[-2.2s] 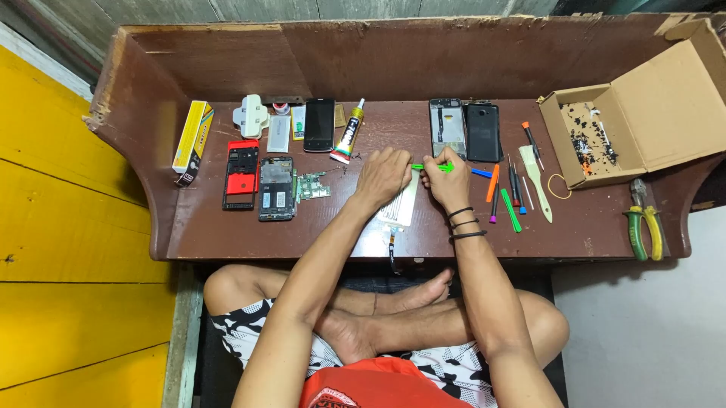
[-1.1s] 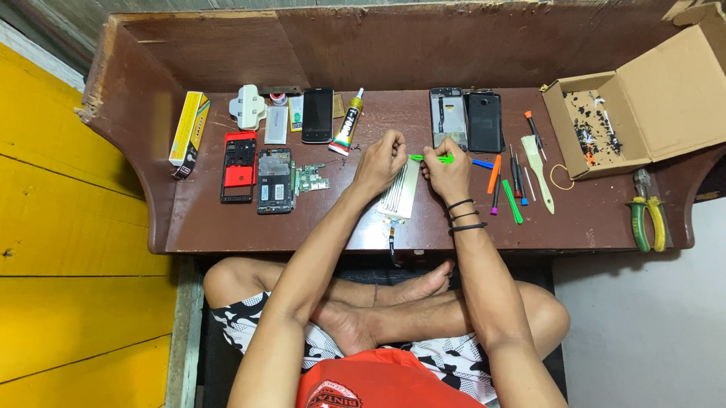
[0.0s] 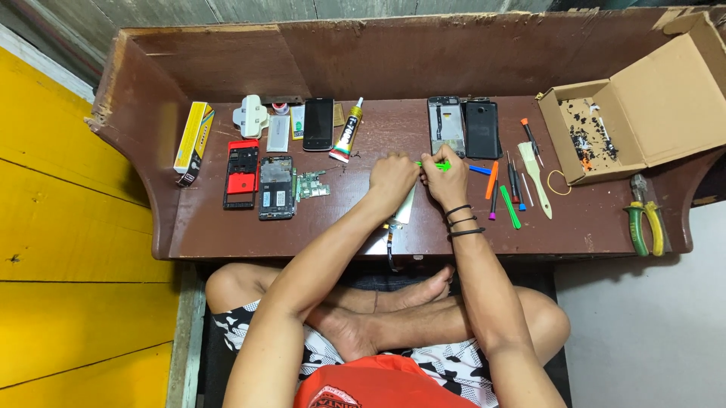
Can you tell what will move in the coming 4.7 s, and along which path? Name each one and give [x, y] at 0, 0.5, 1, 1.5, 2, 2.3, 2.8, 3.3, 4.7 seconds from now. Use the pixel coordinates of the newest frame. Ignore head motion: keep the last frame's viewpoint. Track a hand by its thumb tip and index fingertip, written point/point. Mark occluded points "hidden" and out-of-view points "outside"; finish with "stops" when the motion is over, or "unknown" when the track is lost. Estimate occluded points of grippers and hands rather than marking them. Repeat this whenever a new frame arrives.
left hand: [406, 167]/[404, 172] [404, 174]/[403, 172] [405, 173]/[404, 172] [404, 170]/[402, 168] [403, 169]/[402, 166] [398, 164]/[397, 163] [398, 164]/[395, 161] [399, 165]/[399, 163] [390, 182]/[390, 181]

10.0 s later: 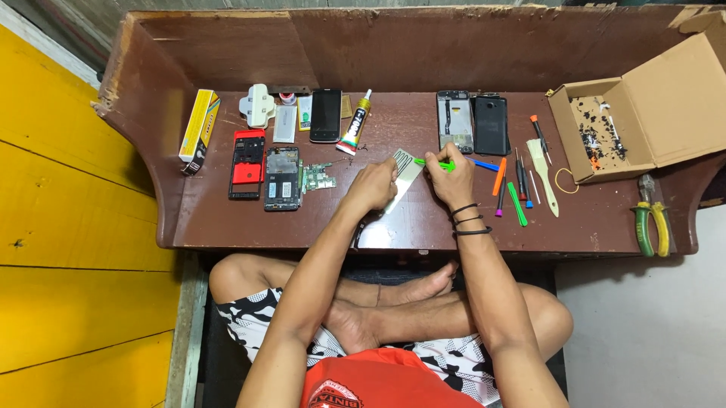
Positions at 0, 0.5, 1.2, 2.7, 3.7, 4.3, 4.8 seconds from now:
left hand: [390, 187]/[390, 180] [397, 177]/[393, 172] [398, 180]/[396, 173] [393, 169]/[397, 166] [398, 175]/[400, 178] stops

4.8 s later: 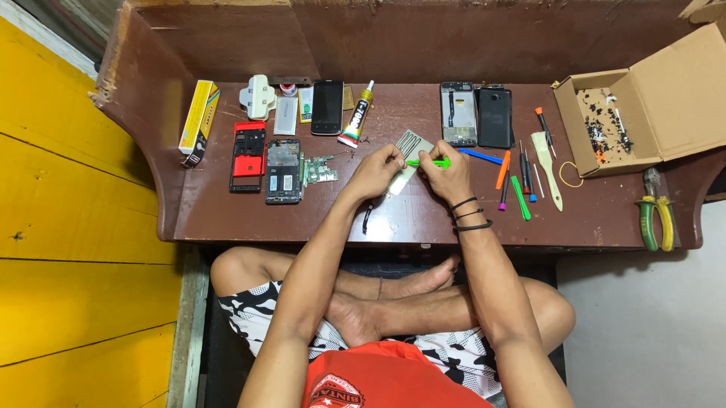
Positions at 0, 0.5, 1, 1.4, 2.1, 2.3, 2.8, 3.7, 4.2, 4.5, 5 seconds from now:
left hand: [401, 164]/[402, 166] [394, 155]/[398, 154] [394, 157]/[396, 160] [390, 168]/[390, 171] [399, 187]/[390, 190] [401, 191]/[393, 194] [399, 166]/[408, 147] [387, 166]/[387, 166] [381, 165]/[384, 169] stops

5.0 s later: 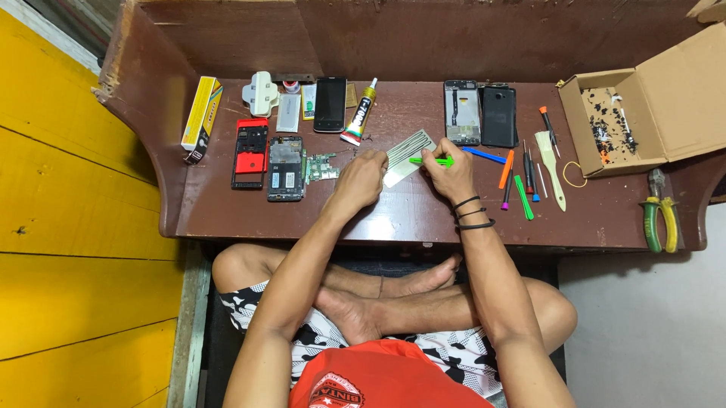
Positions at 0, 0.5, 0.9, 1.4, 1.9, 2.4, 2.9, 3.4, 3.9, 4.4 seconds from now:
phone LCD panel with flex cable: [406, 158] [407, 157] [407, 158] [406, 158] [406, 157] [404, 157] [406, 160] [405, 154] [391, 141] [392, 141]
left hand: [380, 168]/[382, 168] [386, 171]/[386, 172] [385, 168]/[387, 170] [379, 164]/[382, 165] [374, 167]/[378, 168] [376, 171]/[376, 174] [392, 179]/[390, 174] [397, 178]/[393, 176] [392, 165]/[389, 167] [392, 165]/[389, 168]

